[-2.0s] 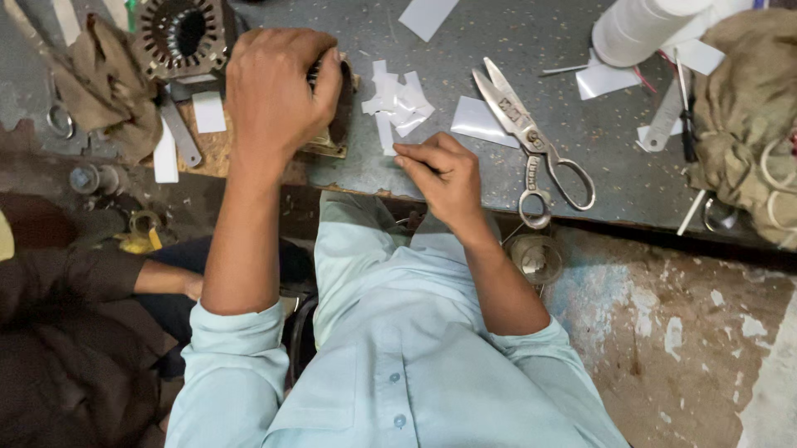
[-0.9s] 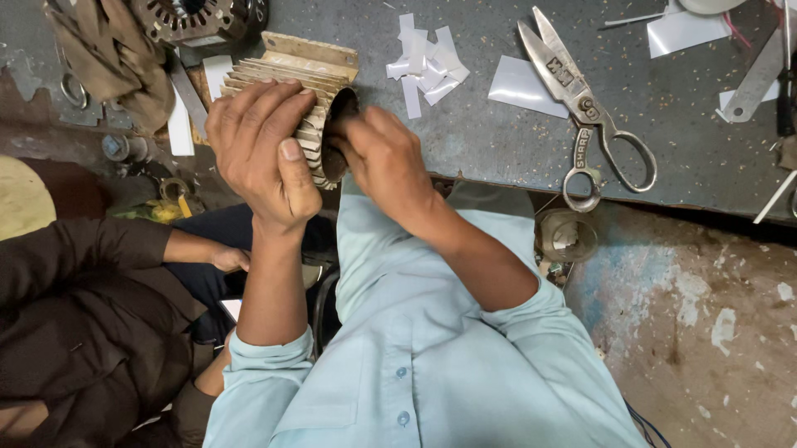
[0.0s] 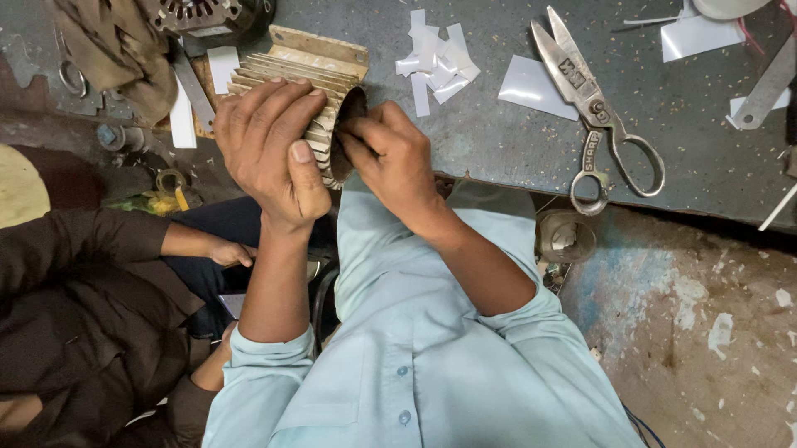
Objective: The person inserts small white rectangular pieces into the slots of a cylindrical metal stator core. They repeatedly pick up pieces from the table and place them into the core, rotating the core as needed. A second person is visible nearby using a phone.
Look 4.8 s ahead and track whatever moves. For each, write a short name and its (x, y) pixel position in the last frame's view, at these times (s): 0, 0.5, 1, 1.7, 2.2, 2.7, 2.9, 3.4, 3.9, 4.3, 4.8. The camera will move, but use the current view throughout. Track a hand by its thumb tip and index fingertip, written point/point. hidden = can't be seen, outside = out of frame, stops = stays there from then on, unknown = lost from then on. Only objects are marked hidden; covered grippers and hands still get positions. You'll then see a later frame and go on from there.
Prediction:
cream finned cylindrical stator housing: (305, 109) (302, 147) stops
small white insulation strip: (420, 95) (420, 95) (420, 95) (410, 138) (408, 66) (376, 41) (381, 45) (402, 54) (395, 82) (388, 116) (347, 157)
left hand: (303, 138)/(316, 95) (324, 96)/(321, 87) (380, 102)/(371, 55) (361, 102)/(354, 53) (366, 121)/(357, 75) (325, 79)/(323, 54) (322, 88)/(324, 66) (336, 120)/(338, 100) (346, 120)/(348, 98) (367, 136)/(362, 115) (373, 139)/(363, 102)
right hand: (345, 135)/(348, 122) (419, 113)/(418, 100) (412, 133)/(412, 118) (399, 141)/(402, 135) (411, 89)/(404, 82) (386, 88)/(374, 54) (388, 93)/(371, 53) (410, 79)/(396, 59) (369, 123)/(369, 95) (388, 148)/(388, 128) (357, 176)/(353, 158)

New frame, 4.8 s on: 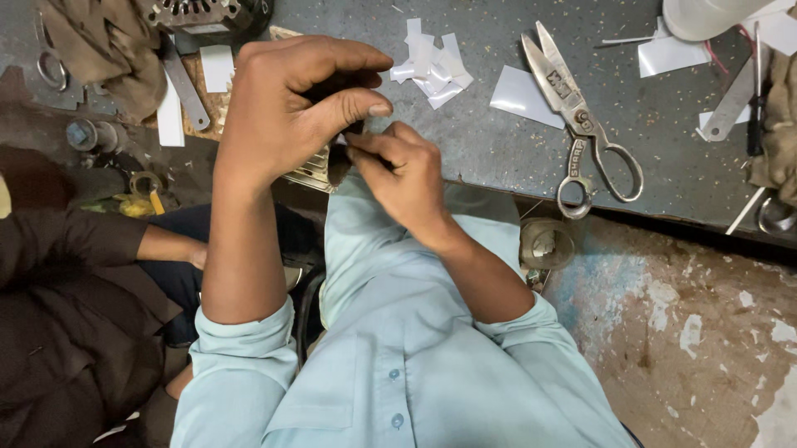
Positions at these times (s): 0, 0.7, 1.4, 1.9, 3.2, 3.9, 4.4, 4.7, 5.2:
small white insulation strip: hidden hidden hidden hidden (392, 65) (382, 57) (368, 68) (375, 56) (390, 60)
left hand: (380, 103)/(371, 64) (380, 104)/(369, 66) (380, 109)/(370, 72) (380, 110)/(368, 74) (361, 71)/(358, 59) (362, 67)/(360, 47) (355, 65)/(352, 56) (339, 52)/(328, 52) (357, 68)/(360, 59)
right hand: (355, 152)/(352, 133) (340, 150)/(341, 138) (352, 152)/(356, 136) (341, 156)/(342, 138) (408, 71)/(411, 53) (392, 66)/(398, 44) (382, 81)/(385, 67) (401, 67)/(397, 46) (418, 62)/(405, 51)

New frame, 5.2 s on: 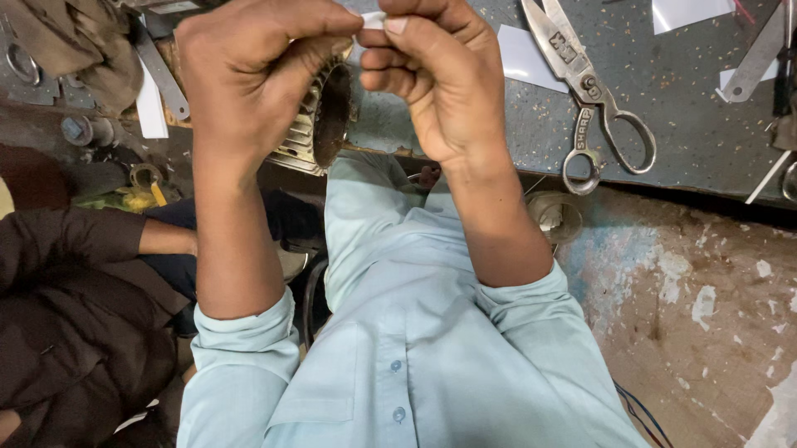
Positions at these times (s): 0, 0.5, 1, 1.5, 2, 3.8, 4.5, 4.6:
small white insulation strip: (372, 20) (373, 53) (348, 96) (320, 121) (331, 127) hidden hidden hidden
left hand: (336, 31)/(338, 20) (338, 51)/(332, 37) (345, 90)/(334, 41) (346, 90)/(337, 30) (343, 83)/(338, 30) (377, 48)/outside outside outside
right hand: (406, 23)/(390, 11) (361, 72)/(368, 36) (359, 113)/(360, 89) (339, 139)/(334, 121) (342, 139)/(339, 105) outside outside outside

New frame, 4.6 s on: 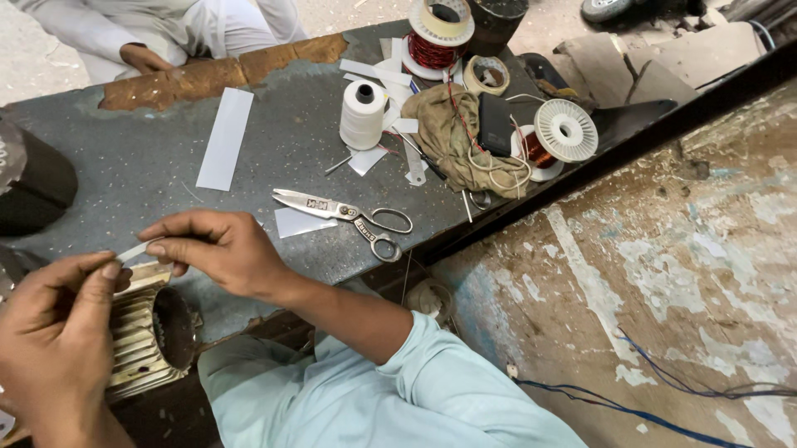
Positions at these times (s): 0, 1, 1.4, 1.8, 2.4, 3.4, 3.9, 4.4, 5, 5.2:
small white insulation strip: (137, 251) (112, 261) (129, 262) (152, 257) (156, 266) (186, 338) (182, 340) (178, 343) hidden hidden
left hand: (105, 268)/(101, 262) (90, 278)/(70, 265) (104, 274)/(99, 265) (127, 270)/(121, 255) (123, 277)/(114, 274) (162, 290)/(136, 256) (165, 288)/(140, 267) (168, 291)/(143, 267) (170, 293)/(145, 275) (169, 295)/(145, 277)
right hand: (159, 251)/(148, 241) (150, 264)/(134, 251) (170, 259)/(147, 253) (184, 241)/(163, 239) (153, 284)/(132, 258) (202, 337)/(192, 327) (187, 351)/(177, 343) (189, 354)/(178, 331) (185, 352)/(176, 341) (184, 354)/(176, 343)

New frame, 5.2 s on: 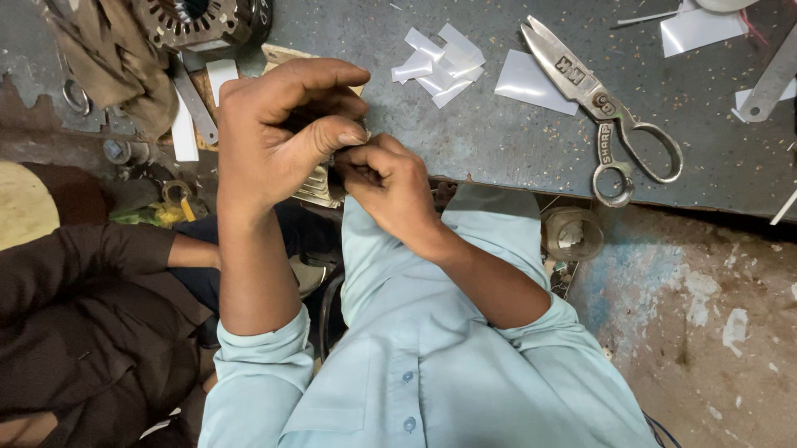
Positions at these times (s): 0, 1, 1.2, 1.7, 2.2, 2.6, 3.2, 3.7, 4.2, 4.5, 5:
cream finned cylindrical stator housing: (309, 134) (295, 138) (299, 156) (190, 240) stops
small white insulation strip: hidden hidden hidden hidden (376, 84) (366, 68) (373, 77) (408, 78) (383, 76) (393, 76) (383, 91)
left hand: (367, 126)/(351, 82) (342, 112)/(331, 81) (328, 73)/(324, 49) (345, 90)/(336, 59) (360, 90)/(360, 63) (355, 80)/(350, 45) (341, 81)/(349, 67) (376, 100)/(387, 93) (343, 90)/(350, 70) (362, 114)/(367, 95) (366, 94)/(366, 76)
right hand: (343, 173)/(341, 158) (320, 199)/(317, 154) (324, 198)/(322, 154) (406, 90)/(417, 66) (389, 84)/(388, 61) (402, 81)/(394, 55) (408, 85)/(397, 63) (443, 71)/(437, 55) (421, 87)/(407, 69) (430, 71)/(422, 53) (382, 109)/(383, 73)

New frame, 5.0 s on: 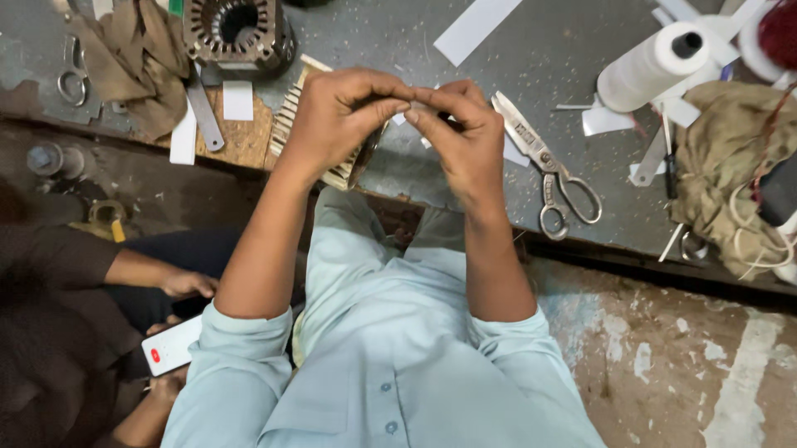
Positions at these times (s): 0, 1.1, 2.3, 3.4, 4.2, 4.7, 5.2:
left hand: (400, 104)/(402, 91) (391, 95)/(389, 72) (393, 93)/(393, 72) (409, 117)/(410, 87) (393, 90)/(396, 79) (394, 88)/(397, 79) (403, 109)/(414, 100)
right hand: (409, 117)/(414, 92) (363, 162)/(363, 152) (365, 159)/(367, 155) (426, 110)/(431, 103) (432, 107)/(432, 86) (441, 103)/(438, 89) (444, 110)/(440, 97)

